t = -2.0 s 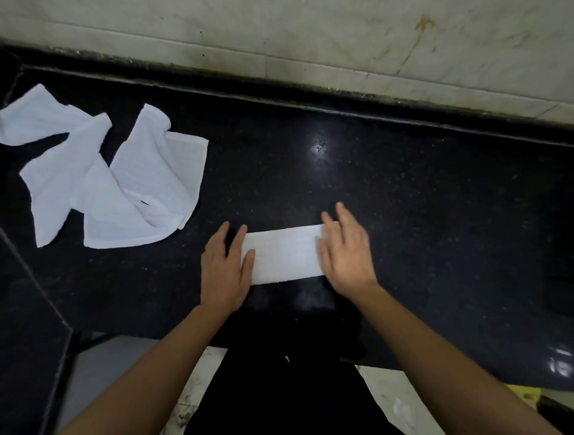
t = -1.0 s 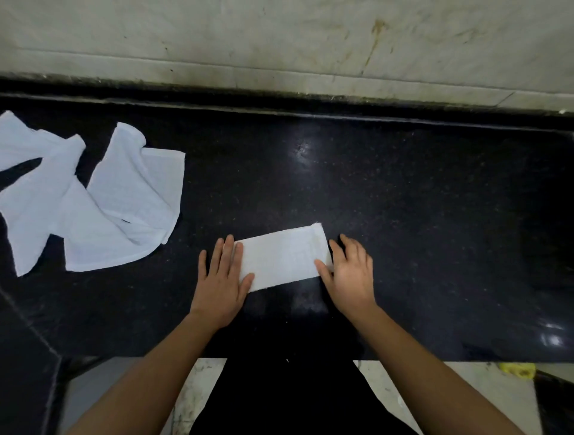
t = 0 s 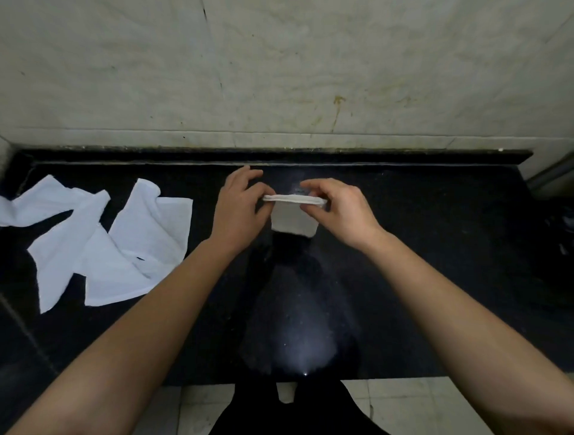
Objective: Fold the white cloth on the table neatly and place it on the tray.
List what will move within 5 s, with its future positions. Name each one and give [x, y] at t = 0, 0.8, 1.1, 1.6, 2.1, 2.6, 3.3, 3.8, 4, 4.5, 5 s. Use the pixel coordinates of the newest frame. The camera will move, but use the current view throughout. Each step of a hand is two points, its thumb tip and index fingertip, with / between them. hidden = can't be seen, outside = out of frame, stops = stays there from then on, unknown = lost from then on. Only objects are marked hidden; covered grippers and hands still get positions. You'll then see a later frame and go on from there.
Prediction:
white square cloth: [294, 216] [282, 289] [282, 286] [282, 273] [280, 270] [281, 271] [278, 276] [294, 284] [310, 288] [455, 409] outside
left hand: [268, 203]/[268, 195] [268, 334]/[266, 329] [269, 329]/[267, 324] [261, 263]/[257, 262] [267, 282]/[262, 260] [271, 286]/[267, 253] [262, 277]/[249, 252] [286, 276]/[288, 272] [306, 279]/[304, 274] [460, 362]/[450, 359] outside
right hand: [305, 207]/[302, 184] [306, 330]/[302, 319] [310, 319]/[309, 312] [295, 258]/[297, 254] [292, 280]/[291, 254] [289, 286]/[292, 252] [296, 276]/[298, 273] [311, 290]/[309, 287] [333, 290]/[334, 291] [479, 434]/[475, 399] outside

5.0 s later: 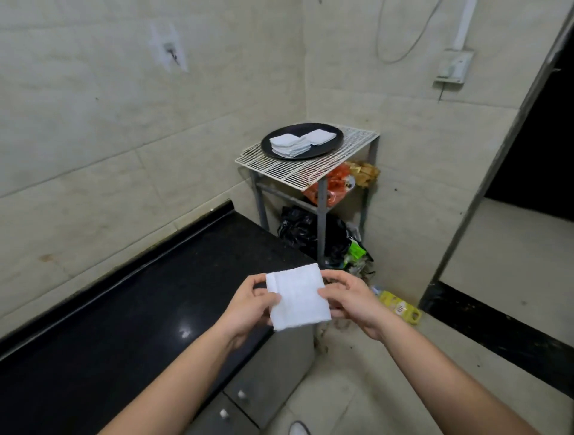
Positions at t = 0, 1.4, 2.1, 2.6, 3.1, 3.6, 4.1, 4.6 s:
white square cloth: [298, 297] [329, 123] [324, 126] [326, 125] [331, 116] hidden hidden hidden
left hand: [279, 300]/[276, 282] [318, 127]/[313, 124] [315, 131]/[309, 127] [319, 130]/[311, 128] [277, 157]/[254, 156] [210, 299]/[168, 317] outside outside
right hand: [318, 292]/[315, 277] [338, 122]/[334, 119] [329, 125]/[323, 124] [333, 118]/[327, 119] [291, 140]/[279, 134] [223, 253]/[198, 238] [111, 434]/[73, 416] outside

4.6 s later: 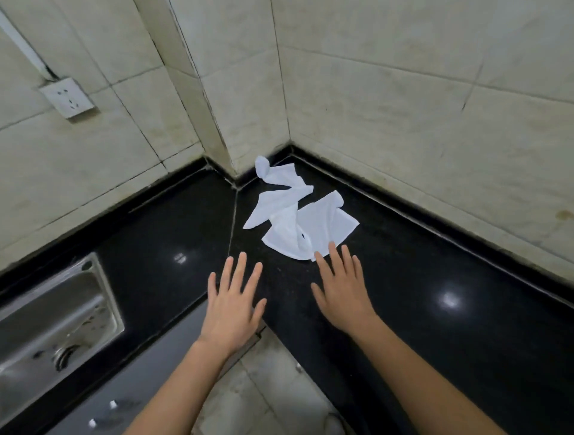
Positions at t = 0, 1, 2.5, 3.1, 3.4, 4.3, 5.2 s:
white square cloth: [286, 236] [279, 258] [178, 203] [198, 273] [194, 264] [201, 265] [196, 267]
left hand: [262, 302]/[254, 269] [241, 262]/[242, 262] [125, 206]/[124, 202] [155, 308]/[161, 304] [149, 276]/[151, 272] [149, 255]/[148, 255] [164, 264]/[162, 251]
right hand: [316, 290]/[323, 259] [282, 293]/[281, 280] [188, 185]/[190, 185] [224, 273]/[221, 274] [211, 245]/[209, 240] [211, 229]/[216, 225] [191, 251]/[201, 235]

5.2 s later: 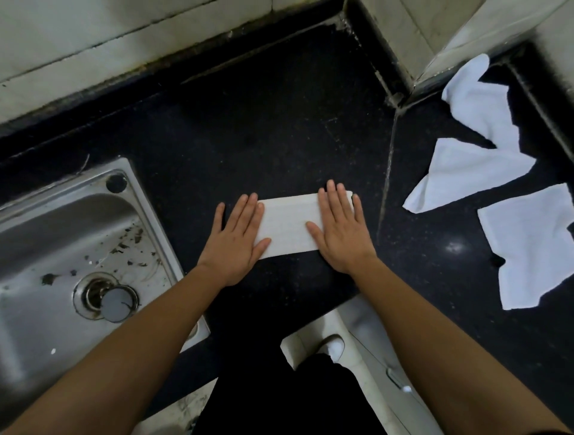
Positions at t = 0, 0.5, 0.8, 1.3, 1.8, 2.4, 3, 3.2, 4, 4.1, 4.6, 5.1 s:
white square cloth: [291, 225] [300, 224] [303, 228] [318, 217] [354, 171] [324, 231] [320, 218] [321, 217] [321, 219] [320, 222] [320, 227] [354, 247]
left hand: [266, 237]/[256, 203] [269, 236]/[254, 206] [275, 224]/[261, 191] [343, 173]/[345, 172] [314, 208]/[322, 202] [301, 229]/[299, 222] [294, 196]/[291, 195] [297, 195]/[288, 190] [307, 230]/[305, 193] [307, 231]/[304, 194] [309, 214]/[303, 183] [341, 232]/[361, 207]
right hand: [311, 223]/[326, 191] [345, 226]/[368, 209] [348, 226]/[349, 229] [369, 200]/[372, 194] [374, 215]/[373, 210] [347, 234]/[345, 226] [342, 193]/[344, 189] [343, 193]/[348, 184] [332, 231]/[343, 199] [331, 233]/[341, 200] [336, 243]/[342, 241] [379, 258]/[376, 250]

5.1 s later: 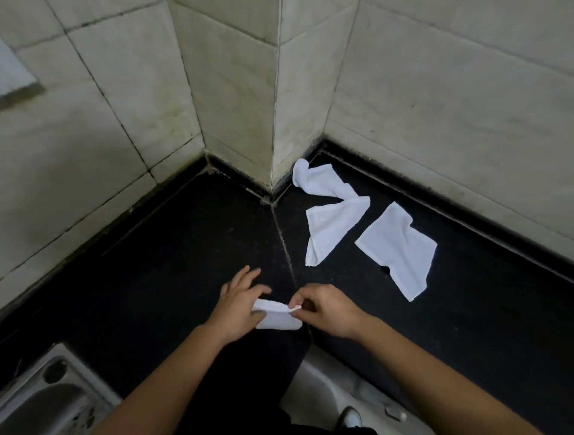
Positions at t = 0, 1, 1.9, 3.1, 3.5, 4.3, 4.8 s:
white square cloth: [278, 315] outside outside hidden hidden hidden hidden
left hand: [265, 309]/[272, 283] outside outside unknown
right hand: [295, 314]/[292, 310] outside outside unknown

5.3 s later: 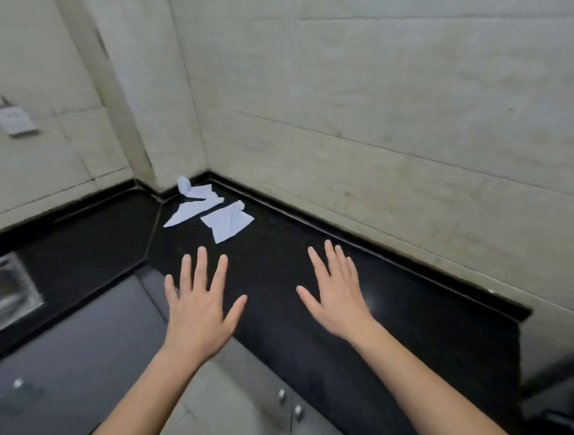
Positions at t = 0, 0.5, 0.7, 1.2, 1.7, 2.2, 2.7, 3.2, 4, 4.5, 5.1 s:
white square cloth: [228, 222] [228, 222] [228, 222] [228, 222] [228, 222] [226, 227] [204, 244] [210, 232] [196, 261] [205, 260] [209, 259]
left hand: [242, 297]/[220, 262] [152, 270]/[140, 250] [158, 241]/[149, 225] [163, 218]/[161, 200] [178, 214]/[188, 201] [179, 231]/[196, 219] [153, 251]/[159, 247] [177, 205]/[180, 204] [148, 253]/[151, 254] [181, 229]/[181, 226] [187, 224]/[189, 224]
right hand: [300, 284]/[314, 246] [220, 255]/[232, 226] [217, 231]/[231, 208] [202, 209]/[214, 192] [195, 223]/[210, 215] [197, 245]/[209, 233] [193, 242]/[197, 245] [214, 215]/[214, 215] [191, 272]/[192, 276] [219, 242]/[220, 241] [226, 237]/[226, 238]

